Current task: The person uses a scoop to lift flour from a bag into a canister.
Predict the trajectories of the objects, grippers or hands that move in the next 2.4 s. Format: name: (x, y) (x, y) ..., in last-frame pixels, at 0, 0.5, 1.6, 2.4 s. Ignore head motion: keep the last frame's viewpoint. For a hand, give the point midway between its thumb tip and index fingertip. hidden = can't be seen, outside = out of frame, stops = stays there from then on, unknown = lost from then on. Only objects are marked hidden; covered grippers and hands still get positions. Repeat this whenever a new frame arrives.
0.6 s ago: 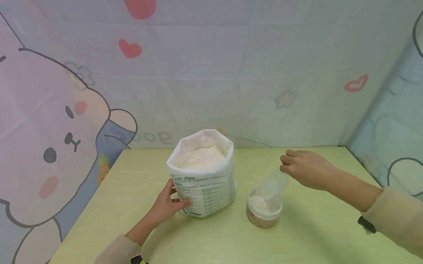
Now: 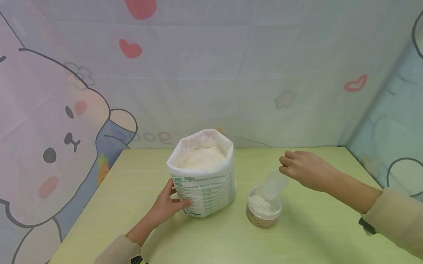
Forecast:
translucent plastic scoop: (274, 184) (276, 184) (267, 166) (258, 139)
right hand: (285, 166) (287, 171) (279, 163) (271, 137)

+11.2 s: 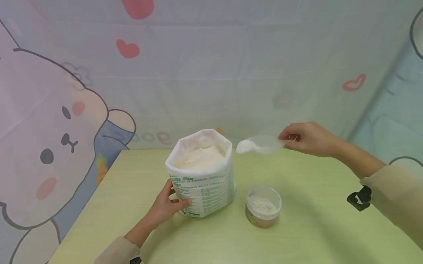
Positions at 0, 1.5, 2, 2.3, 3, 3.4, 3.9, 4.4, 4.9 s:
translucent plastic scoop: (263, 145) (279, 185) (281, 186) (279, 188) (276, 189) (275, 186) stops
right hand: (275, 144) (290, 175) (289, 173) (288, 172) (283, 170) (283, 167) (283, 168) (283, 167) (287, 169)

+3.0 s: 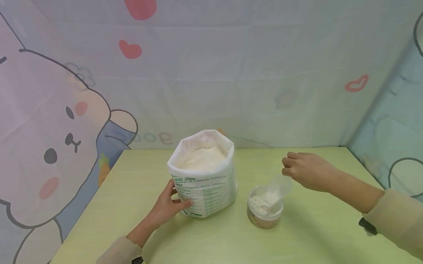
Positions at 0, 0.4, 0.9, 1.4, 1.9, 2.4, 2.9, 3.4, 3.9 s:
translucent plastic scoop: (278, 189) (277, 187) (275, 188) (275, 188) (277, 186) (278, 183) (272, 169) (262, 145) (240, 135)
right hand: (285, 170) (285, 168) (285, 168) (285, 168) (289, 169) (290, 173) (283, 163) (275, 142) (254, 131)

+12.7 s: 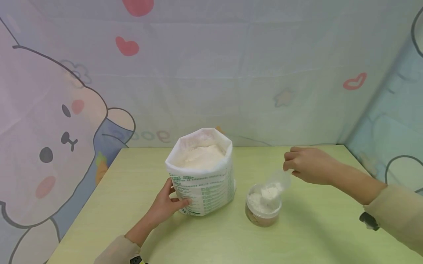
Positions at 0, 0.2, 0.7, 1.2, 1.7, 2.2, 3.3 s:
translucent plastic scoop: (277, 185) (276, 185) (274, 183) (271, 186) stops
right hand: (285, 170) (284, 168) (283, 163) (282, 168) (278, 168) stops

